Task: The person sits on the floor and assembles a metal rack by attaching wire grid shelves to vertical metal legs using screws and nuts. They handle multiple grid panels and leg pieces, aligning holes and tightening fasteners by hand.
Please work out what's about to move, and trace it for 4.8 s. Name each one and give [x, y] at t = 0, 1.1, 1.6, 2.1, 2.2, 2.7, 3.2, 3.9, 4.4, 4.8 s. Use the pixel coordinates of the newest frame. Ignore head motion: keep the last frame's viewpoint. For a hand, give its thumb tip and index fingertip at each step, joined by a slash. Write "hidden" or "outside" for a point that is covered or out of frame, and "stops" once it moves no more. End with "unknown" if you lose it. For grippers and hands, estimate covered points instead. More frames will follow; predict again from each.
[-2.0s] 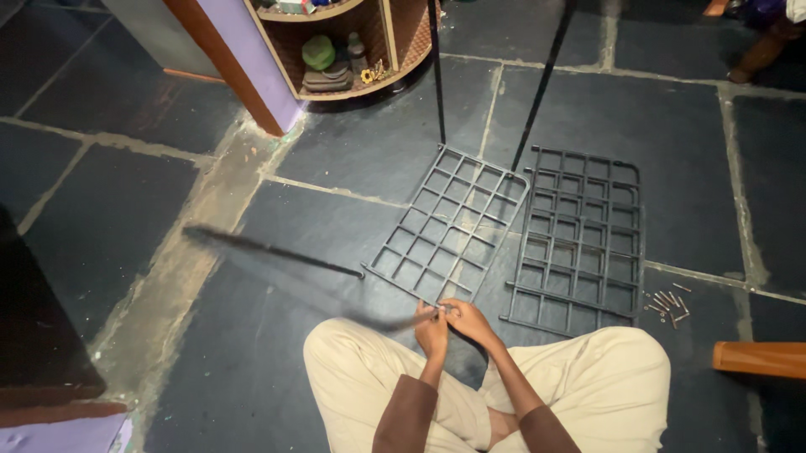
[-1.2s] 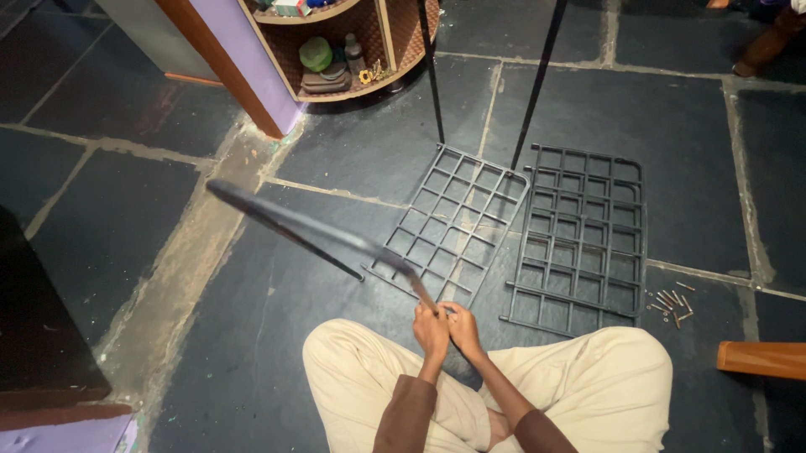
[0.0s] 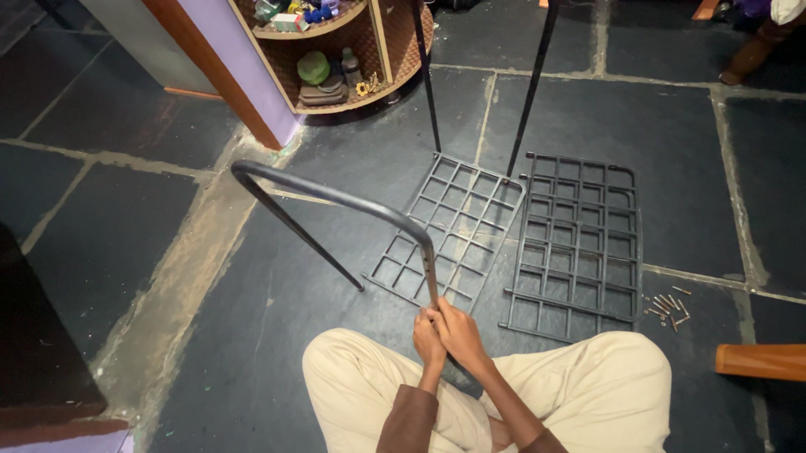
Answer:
black U-shaped metal leg frame: [429, 267] [438, 253] [439, 255] [472, 224] [473, 200] [371, 183] [323, 225] [335, 251] [351, 244] [356, 245]
left hand: [435, 311]/[431, 309] [435, 319]/[418, 308] [420, 336]/[419, 321] [387, 300]/[395, 296] [404, 305]/[400, 293] [318, 285]/[311, 288] [294, 304]/[285, 314] [303, 311]/[294, 325] [324, 311]/[314, 318] [337, 317]/[322, 321]
right hand: [432, 312]/[434, 309] [434, 311]/[434, 307] [433, 311]/[434, 310] [427, 293]/[427, 289] [416, 287]/[415, 286] [358, 281]/[360, 270] [466, 318]/[468, 316] [465, 326]/[469, 321] [466, 326]/[459, 324] [462, 329]/[456, 328]

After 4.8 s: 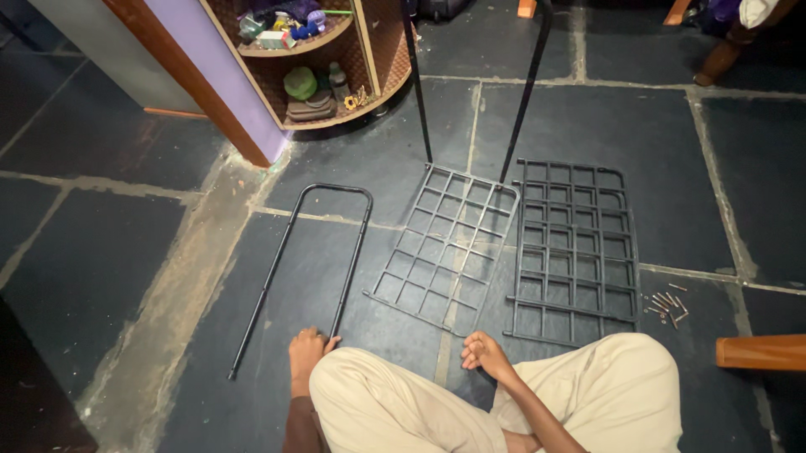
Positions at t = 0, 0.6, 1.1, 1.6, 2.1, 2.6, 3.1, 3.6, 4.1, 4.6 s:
left hand: [340, 336]/[324, 341] [318, 254]/[321, 272] [298, 258]/[318, 263] [447, 336]/[450, 330] [474, 343]/[473, 336] [462, 331]/[460, 325] [456, 332]/[455, 328] [457, 333]/[457, 329] [456, 332]/[456, 327] [455, 319]/[444, 328]
right hand: [467, 341]/[461, 340] [367, 436]/[370, 419] [391, 452]/[388, 446] [471, 350]/[462, 345] [479, 337]/[474, 346] [685, 294]/[684, 293] [696, 287]/[699, 286] [710, 281]/[703, 278] [677, 274]/[672, 274] [649, 262]/[651, 262]

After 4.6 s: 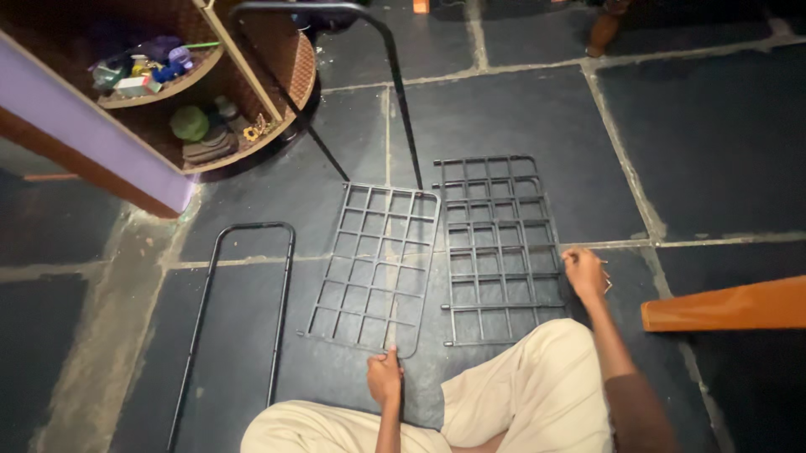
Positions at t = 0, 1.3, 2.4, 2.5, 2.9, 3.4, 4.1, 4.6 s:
black U-shaped metal leg frame: [403, 106] [473, 146] [507, 290] [510, 299] [519, 333] [539, 291] [581, 331] [498, 292]
dark grey grid shelf: [374, 267] [320, 272] [318, 270] [323, 274] [338, 272] [348, 278] [371, 300] [325, 272]
left hand: [393, 346]/[385, 357] [301, 368]/[309, 366] [227, 380]/[251, 376] [229, 382]/[252, 375] [233, 372]/[256, 368] [245, 364]/[244, 353] [278, 372]/[303, 366] [253, 363]/[273, 336]
right hand: [562, 251]/[565, 249] [477, 137]/[478, 132] [550, 320]/[538, 304] [554, 332]/[541, 319] [535, 376]/[501, 364] [473, 260]/[481, 229] [521, 296]/[517, 264] [433, 284]/[423, 255]

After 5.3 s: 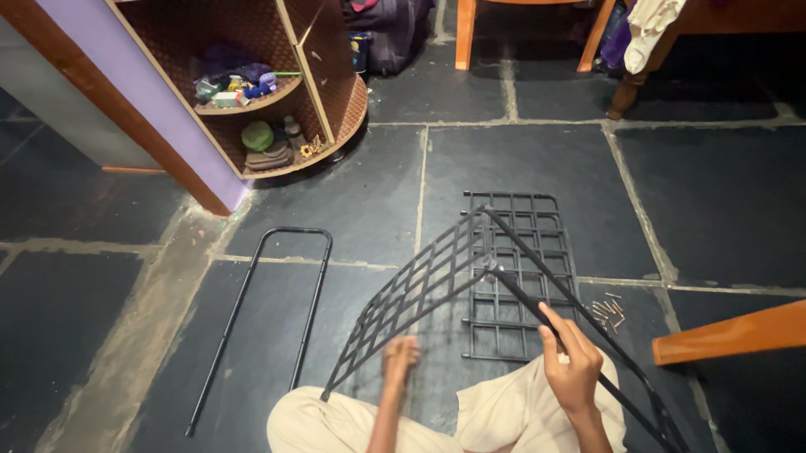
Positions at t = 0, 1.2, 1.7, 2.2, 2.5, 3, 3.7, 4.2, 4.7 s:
black U-shaped metal leg frame: [579, 350] [590, 370] [589, 368] [585, 369] [587, 373] stops
dark grey grid shelf: [413, 292] [412, 305] [411, 301] [417, 299] [415, 292] [407, 308] stops
left hand: [413, 333]/[417, 332] [490, 294]/[485, 288] [487, 294]/[483, 289] [491, 288]/[489, 283] [495, 295]/[490, 288] [488, 301]/[486, 289] [494, 301]/[493, 299] [490, 304]/[487, 289] [491, 309]/[491, 296]
right hand: [543, 327]/[544, 305] [514, 279]/[508, 283] [511, 281]/[505, 285] [518, 275]/[512, 273] [519, 282]/[514, 283] [514, 285]/[509, 286] [515, 286]/[510, 286] [513, 288]/[508, 289] [513, 290]/[509, 293]

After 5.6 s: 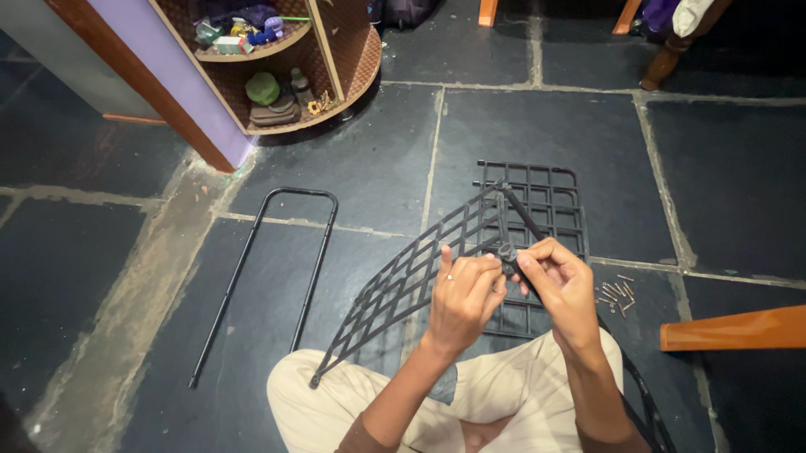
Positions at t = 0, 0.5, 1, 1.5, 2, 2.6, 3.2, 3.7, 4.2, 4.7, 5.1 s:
black U-shaped metal leg frame: [588, 355] [599, 318] [601, 315] [578, 260] [366, 110] [309, 212] [326, 249] [312, 281] [290, 291] [292, 302] [290, 290]
dark grey grid shelf: [409, 279] [420, 268] [423, 263] [383, 255] [435, 271] [474, 283] [502, 290] [496, 265] [456, 264] [446, 258] [443, 251]
left hand: [502, 278]/[500, 269] [430, 305]/[414, 278] [420, 294]/[420, 286] [371, 291]/[367, 266] [488, 318]/[436, 289] [517, 350]/[498, 319] [540, 392]/[513, 343] [399, 425]/[410, 433] [354, 330]/[345, 319] [368, 335]/[377, 336] [348, 329]/[358, 332]
right hand: [522, 259]/[518, 263] [539, 270]/[551, 248] [550, 248]/[558, 239] [447, 204]/[453, 186] [326, 261]/[327, 258] [401, 388]/[403, 380] [410, 391]/[413, 387] [397, 374]/[390, 376] [416, 351]/[406, 344] [413, 354]/[391, 344] [387, 353]/[373, 347]

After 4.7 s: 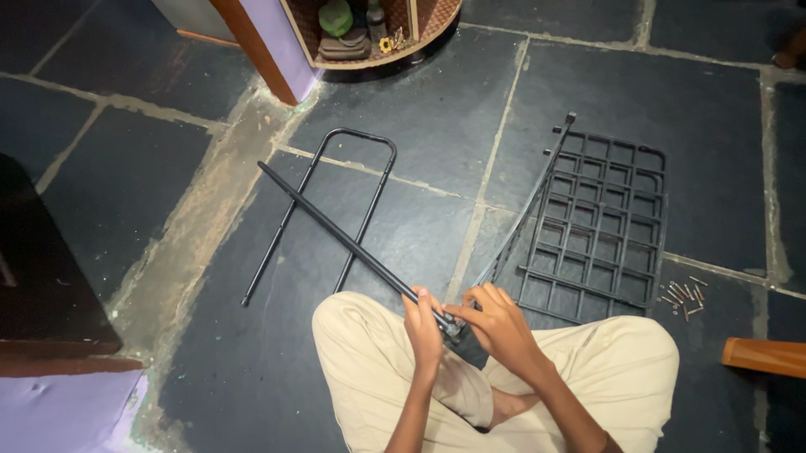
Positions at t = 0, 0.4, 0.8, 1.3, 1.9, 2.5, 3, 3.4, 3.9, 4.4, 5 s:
black U-shaped metal leg frame: [350, 245] [350, 233] [347, 230] [346, 231] [348, 233] [349, 229] stops
left hand: [420, 291]/[428, 293] [401, 281]/[410, 286] [401, 280]/[411, 285] [400, 281]/[410, 287] [399, 283]/[409, 288] [401, 281]/[411, 288] [398, 279]/[407, 282] [398, 278]/[405, 273] stops
right hand: [466, 321]/[447, 306] [441, 315]/[428, 305] [445, 312]/[434, 305] [432, 310]/[425, 300] [433, 311]/[424, 304] [435, 317]/[430, 307] [428, 308]/[421, 299] [428, 311]/[414, 300] [431, 313]/[416, 302] [431, 310]/[427, 305] [429, 313]/[429, 302]

